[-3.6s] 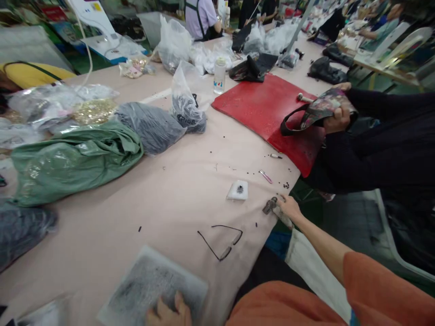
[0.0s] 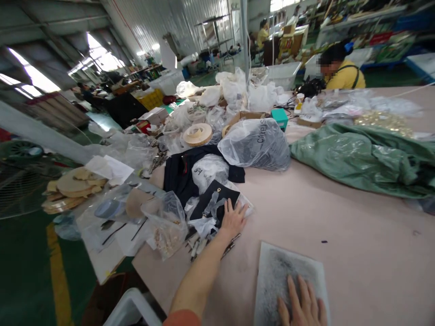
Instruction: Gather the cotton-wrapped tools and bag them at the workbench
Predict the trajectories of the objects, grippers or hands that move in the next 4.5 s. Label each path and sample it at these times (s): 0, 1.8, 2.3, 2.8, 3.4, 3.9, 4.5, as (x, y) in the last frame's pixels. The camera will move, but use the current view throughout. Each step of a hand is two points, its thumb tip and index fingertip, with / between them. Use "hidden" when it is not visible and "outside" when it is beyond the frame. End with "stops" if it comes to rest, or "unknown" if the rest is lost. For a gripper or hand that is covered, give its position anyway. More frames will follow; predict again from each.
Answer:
black fabric panel with gold rings: (214, 203) hidden hidden hidden (259, 214) (259, 214) hidden
flat plastic packet of white sheets: (241, 205) hidden hidden (263, 220) (263, 220) (263, 220) hidden

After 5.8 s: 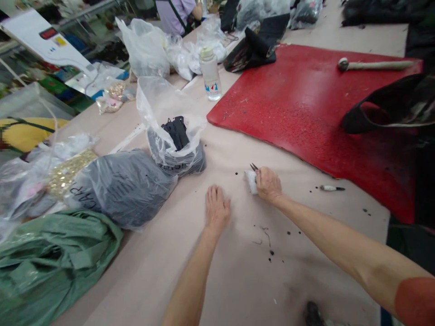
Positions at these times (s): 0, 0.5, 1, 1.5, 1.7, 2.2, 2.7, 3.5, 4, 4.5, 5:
hammer with cotton-wrapped handle: (318, 316) (318, 316) (318, 316) (318, 316) (318, 316) (318, 316) (318, 316) (318, 316) (318, 316) outside (260, 241)
pink thread snips: (255, 169) (254, 168) (258, 166) outside outside outside outside outside outside hidden hidden
small white block with dark center: (251, 181) (251, 181) (254, 179) (265, 183) stops
white-wrapped thread snips: (332, 188) (332, 188) (332, 188) (332, 188) (332, 188) (332, 188) (329, 175) (326, 181) stops
left hand: (231, 204)/(225, 192) (236, 181)/(239, 170) (287, 235)/(281, 217) (399, 254)/(401, 239) (322, 196)/(315, 180) (354, 211)/(348, 198) (354, 202)/(338, 186) (370, 263)/(354, 236) (321, 300)/(308, 278) outside outside
right hand: (258, 172)/(257, 175) (257, 172)/(256, 174) (261, 168)/(259, 171) outside outside outside outside outside outside/(425, 320) outside (265, 261)/(271, 245)

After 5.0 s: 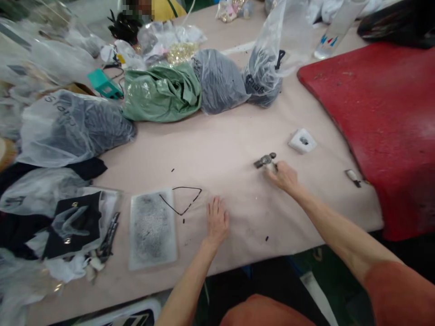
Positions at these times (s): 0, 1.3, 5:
left hand: (227, 212)/(225, 200) (170, 178)/(169, 175) (157, 324)/(152, 308)
right hand: (268, 172)/(276, 171) (246, 191)/(250, 189) unknown

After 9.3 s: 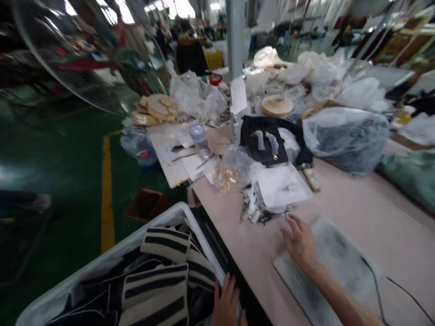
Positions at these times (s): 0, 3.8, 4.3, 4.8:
stained white punching board: (330, 276) (330, 276) (330, 276) (336, 263)
flat plastic packet of white sheets: (281, 187) (282, 129) (275, 137) (279, 136)

